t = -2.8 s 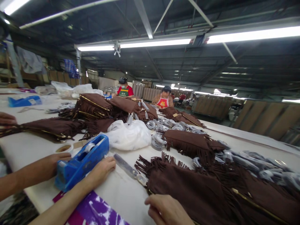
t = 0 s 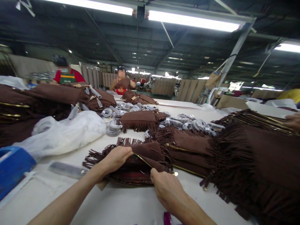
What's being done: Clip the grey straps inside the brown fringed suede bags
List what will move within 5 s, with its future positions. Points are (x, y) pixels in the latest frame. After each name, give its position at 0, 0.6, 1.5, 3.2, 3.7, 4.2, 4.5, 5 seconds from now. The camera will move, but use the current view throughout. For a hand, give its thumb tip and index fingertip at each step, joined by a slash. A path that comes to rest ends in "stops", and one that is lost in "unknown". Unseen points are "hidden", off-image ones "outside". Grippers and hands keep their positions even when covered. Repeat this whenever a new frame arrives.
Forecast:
brown fringed suede bag: (138, 162) (132, 162) (130, 162) (132, 157) (134, 157) (135, 157) (135, 162) (137, 159)
coiled grey strap: (113, 128) (113, 128) (113, 128) (113, 128) (113, 130) (99, 147) (79, 168) (88, 164)
left hand: (132, 155)/(128, 161) (115, 156)/(119, 158) (114, 156)/(117, 158) (114, 158)/(118, 159) (114, 125)/(113, 127) (95, 145)/(91, 145) (72, 163)/(80, 155) (95, 151)/(99, 153)
right hand: (161, 182)/(154, 181) (132, 176)/(131, 183) (113, 167)/(117, 174) unknown

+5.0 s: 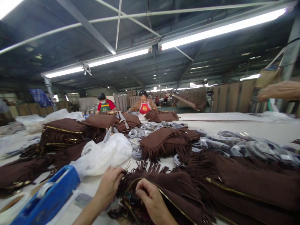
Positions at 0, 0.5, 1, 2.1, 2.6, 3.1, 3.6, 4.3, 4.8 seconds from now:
brown fringed suede bag: (166, 195) (167, 199) (169, 200) (164, 200) (165, 198) (164, 199) (164, 198) (162, 199) (158, 199)
coiled grey strap: (116, 191) (108, 197) (106, 198) (103, 196) (104, 193) (106, 192) (106, 192) (109, 191) (116, 193)
left hand: (122, 176)/(126, 178) (128, 187)/(133, 190) (133, 192)/(140, 194) (134, 184)/(132, 191) (134, 188)/(133, 195) (135, 189)/(133, 197) (135, 190)/(132, 198) (132, 196)/(131, 205) (115, 205)/(130, 183)
right hand: (139, 192)/(139, 197) (139, 193)/(138, 196) (137, 195)/(141, 190) (138, 187)/(137, 187) (136, 186)/(136, 189) (136, 190)/(135, 193) (136, 191)/(134, 195) (137, 196)/(135, 206) (143, 187)/(138, 189)

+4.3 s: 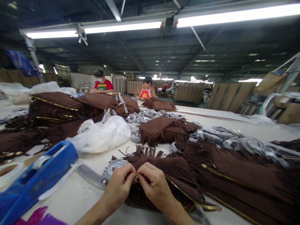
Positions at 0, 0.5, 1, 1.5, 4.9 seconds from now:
brown fringed suede bag: (164, 178) (160, 177) (151, 178) (147, 175) (235, 176)
coiled grey strap: (115, 169) (120, 170) (116, 167) (152, 196) hidden
left hand: (135, 174)/(133, 182) (116, 180)/(131, 163) (108, 170)/(115, 167) (145, 190)/(147, 188) (129, 122)/(131, 116)
right hand: (140, 174)/(138, 182) (146, 167)/(140, 168) (160, 174)/(163, 177) (156, 177)/(156, 180) unknown

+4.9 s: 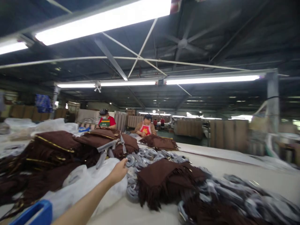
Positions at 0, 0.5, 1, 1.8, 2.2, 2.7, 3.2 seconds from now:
brown fringed suede bag: (159, 177) (162, 176) outside outside outside outside hidden
left hand: (128, 170)/(131, 161) (152, 189)/(157, 190) outside outside outside outside unknown

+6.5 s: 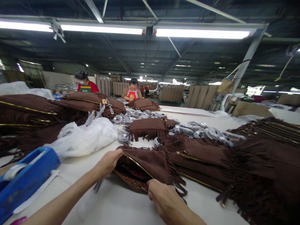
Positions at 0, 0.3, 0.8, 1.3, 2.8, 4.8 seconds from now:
brown fringed suede bag: (143, 169) (141, 165) (138, 162) (139, 161) (140, 160) hidden
left hand: (122, 154)/(121, 161) (126, 165)/(129, 170) (148, 172)/(155, 172) (151, 164)/(157, 160) (154, 166)/(157, 163) (130, 139)/(132, 140)
right hand: (156, 197)/(151, 201) (154, 178)/(155, 189) (160, 167)/(162, 179) (162, 165)/(163, 172) (164, 166)/(165, 173) unknown

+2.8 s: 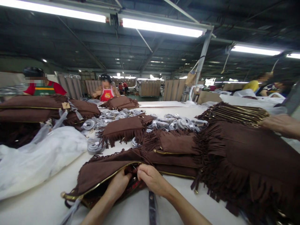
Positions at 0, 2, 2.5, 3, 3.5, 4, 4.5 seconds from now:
brown fringed suede bag: (112, 174) hidden hidden (105, 182) (101, 186) stops
coiled grey strap: (95, 146) (92, 143) (66, 176) (70, 170) (109, 207) (99, 208) (97, 208)
left hand: (130, 174)/(135, 170) (100, 150)/(103, 150) (64, 165)/(67, 167) (79, 145)/(80, 153) (124, 175)/(123, 186) (122, 179)/(125, 173) (124, 182)/(128, 174)

